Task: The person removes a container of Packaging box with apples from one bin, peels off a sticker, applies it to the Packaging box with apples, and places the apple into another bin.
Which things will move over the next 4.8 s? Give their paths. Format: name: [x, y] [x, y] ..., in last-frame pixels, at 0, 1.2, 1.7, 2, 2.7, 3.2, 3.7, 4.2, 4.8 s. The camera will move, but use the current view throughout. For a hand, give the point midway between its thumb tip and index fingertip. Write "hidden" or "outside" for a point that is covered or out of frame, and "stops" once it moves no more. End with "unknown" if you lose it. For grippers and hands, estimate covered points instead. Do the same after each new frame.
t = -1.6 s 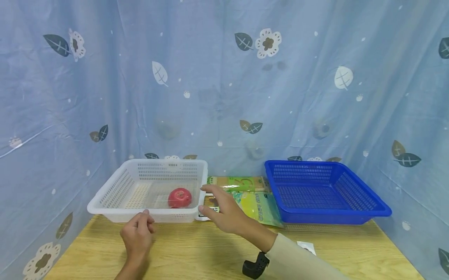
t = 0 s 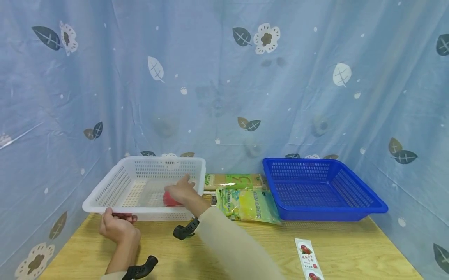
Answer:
clear plastic box with red apple: [161, 194] [155, 194] [155, 187] [161, 183] [180, 187] [201, 198] [219, 207] [228, 218] [234, 230]
right hand: [179, 182] [169, 183] [173, 177] [181, 174] [207, 179] [227, 189] [246, 201] [256, 211] [260, 225]

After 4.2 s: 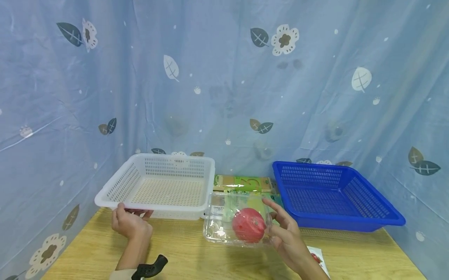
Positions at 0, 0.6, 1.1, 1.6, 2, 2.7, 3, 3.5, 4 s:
clear plastic box with red apple: [237, 220] [243, 233] [245, 239] stops
left hand: [123, 205] [123, 205] [122, 204] [137, 212] [173, 218] [208, 220] [215, 224] [220, 227] [220, 227]
right hand: [266, 215] [269, 229] [269, 233] [269, 232] [284, 237] [312, 247] [314, 256] [314, 261] [314, 261]

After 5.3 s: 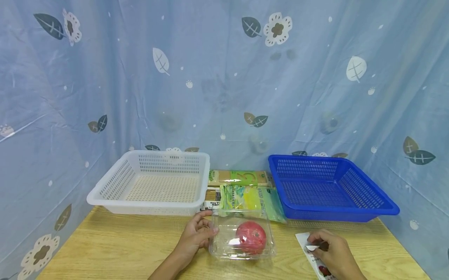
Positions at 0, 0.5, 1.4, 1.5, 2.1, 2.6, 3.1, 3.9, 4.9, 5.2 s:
fruit label sticker: [311, 247] [311, 243] [313, 240] [314, 239] [306, 229] [289, 220] [272, 217] [248, 220] [242, 233] [243, 232]
white sticker backing strip: [315, 261] [311, 258] [311, 259] [312, 260] [312, 261] [308, 254] stops
right hand: [313, 249] [312, 240] [317, 235] [317, 235] [305, 226] [288, 217] [271, 214] [247, 217] [241, 225] [242, 226]

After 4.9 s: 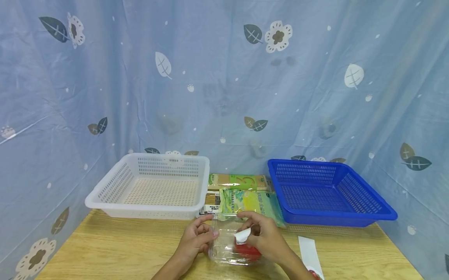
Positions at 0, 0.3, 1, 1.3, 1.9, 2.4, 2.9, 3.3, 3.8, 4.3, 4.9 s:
right hand: [241, 228] [243, 230] [243, 231] [243, 232] [242, 233] [254, 235] [254, 246] [244, 243] [238, 231] [249, 233] [302, 197]

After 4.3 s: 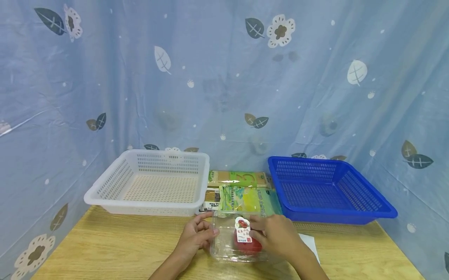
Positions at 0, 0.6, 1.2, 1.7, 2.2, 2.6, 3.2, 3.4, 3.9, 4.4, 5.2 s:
clear plastic box with red apple: [239, 237] [243, 237] [243, 237] [243, 238] [243, 236] [246, 233] [251, 202] [255, 195] [273, 181] [297, 172] [313, 180]
fruit label sticker: [243, 230] [243, 229] [242, 230] [243, 230] [243, 229] [246, 226] [251, 197] [254, 189] [270, 177] [295, 165] [314, 175]
left hand: [216, 223] [215, 223] [216, 227] [217, 228] [218, 227] [219, 224] [225, 196] [229, 188] [248, 178] [273, 169] [293, 173]
right hand: [249, 231] [303, 195] [366, 204] [374, 216] [371, 213] stops

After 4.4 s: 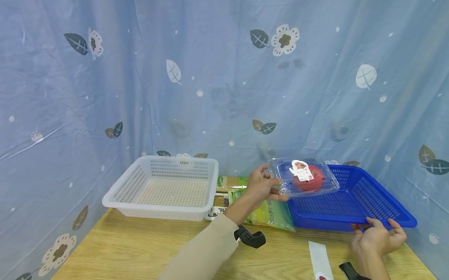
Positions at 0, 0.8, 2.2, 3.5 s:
clear plastic box with red apple: [304, 177] [321, 185] [315, 199] [318, 204]
fruit label sticker: [302, 170] [323, 180] [322, 195] [319, 200]
left hand: [280, 173] [301, 179] [298, 188] [282, 211]

